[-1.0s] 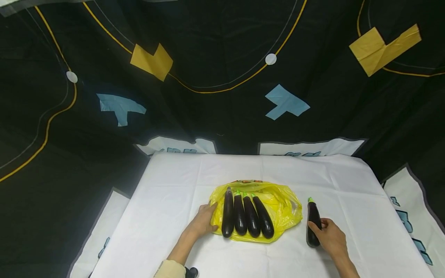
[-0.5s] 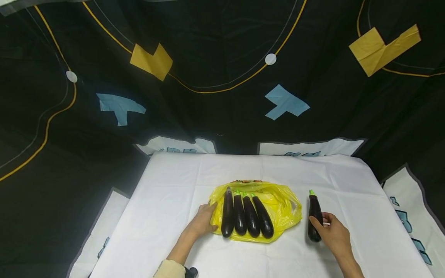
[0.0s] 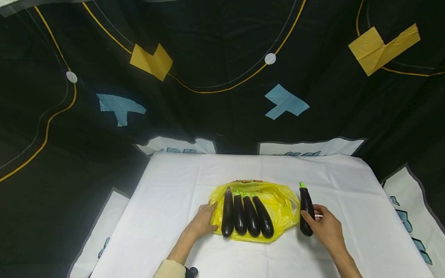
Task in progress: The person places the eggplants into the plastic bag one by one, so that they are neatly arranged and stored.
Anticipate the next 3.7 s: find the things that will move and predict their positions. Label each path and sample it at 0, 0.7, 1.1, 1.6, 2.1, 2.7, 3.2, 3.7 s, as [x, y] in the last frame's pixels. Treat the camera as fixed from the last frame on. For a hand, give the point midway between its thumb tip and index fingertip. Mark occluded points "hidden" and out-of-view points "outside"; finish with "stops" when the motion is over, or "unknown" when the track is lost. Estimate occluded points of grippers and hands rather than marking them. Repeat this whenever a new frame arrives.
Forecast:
dark purple eggplant with green stem: [307, 210] [284, 211] [280, 214] [277, 216] stops
right hand: [301, 207] [279, 208] [275, 211] [271, 214] stops

